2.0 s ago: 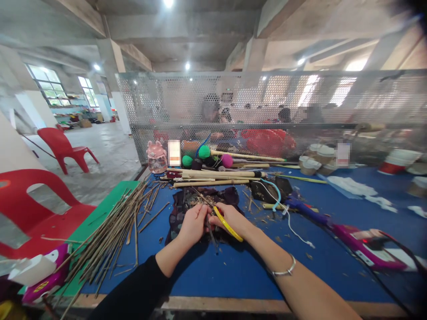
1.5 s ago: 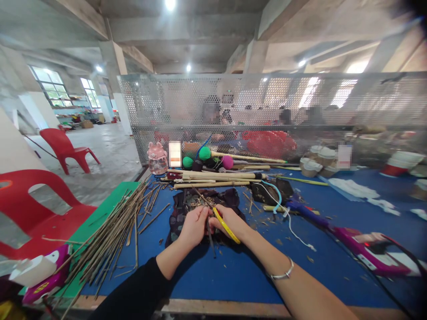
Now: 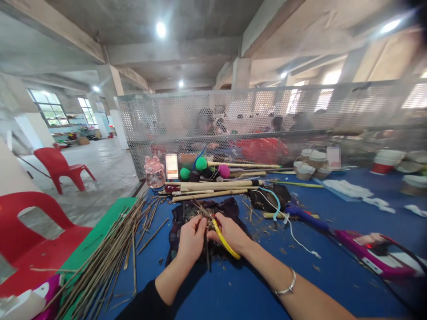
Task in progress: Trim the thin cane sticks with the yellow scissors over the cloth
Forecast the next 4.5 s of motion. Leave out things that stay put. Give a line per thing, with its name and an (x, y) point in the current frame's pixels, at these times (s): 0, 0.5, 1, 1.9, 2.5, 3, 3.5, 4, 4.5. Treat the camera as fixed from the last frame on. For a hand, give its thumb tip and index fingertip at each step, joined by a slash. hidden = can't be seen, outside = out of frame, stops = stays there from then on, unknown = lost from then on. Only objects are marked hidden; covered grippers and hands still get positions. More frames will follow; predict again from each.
left hand: (206, 219)/(211, 222) (206, 219)/(208, 223) (207, 220)/(207, 223) (210, 224)/(209, 226) (208, 222)/(206, 224) (207, 222)/(208, 227) (209, 223)/(209, 228) (211, 227)/(211, 230) (212, 228)/(212, 235)

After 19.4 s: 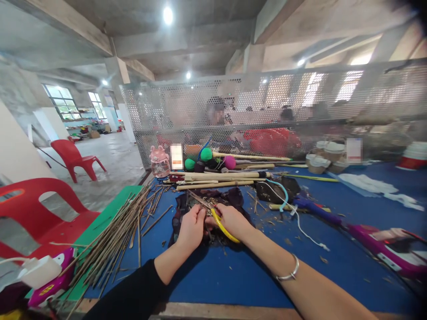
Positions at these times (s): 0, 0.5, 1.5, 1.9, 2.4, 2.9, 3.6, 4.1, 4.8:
right hand: (207, 220)/(217, 217) (207, 227)/(215, 212) (209, 218)/(219, 217) (208, 228)/(214, 213) (210, 227)/(217, 212) (209, 223)/(219, 217) (209, 222)/(218, 215) (207, 225)/(215, 213) (209, 226)/(211, 211)

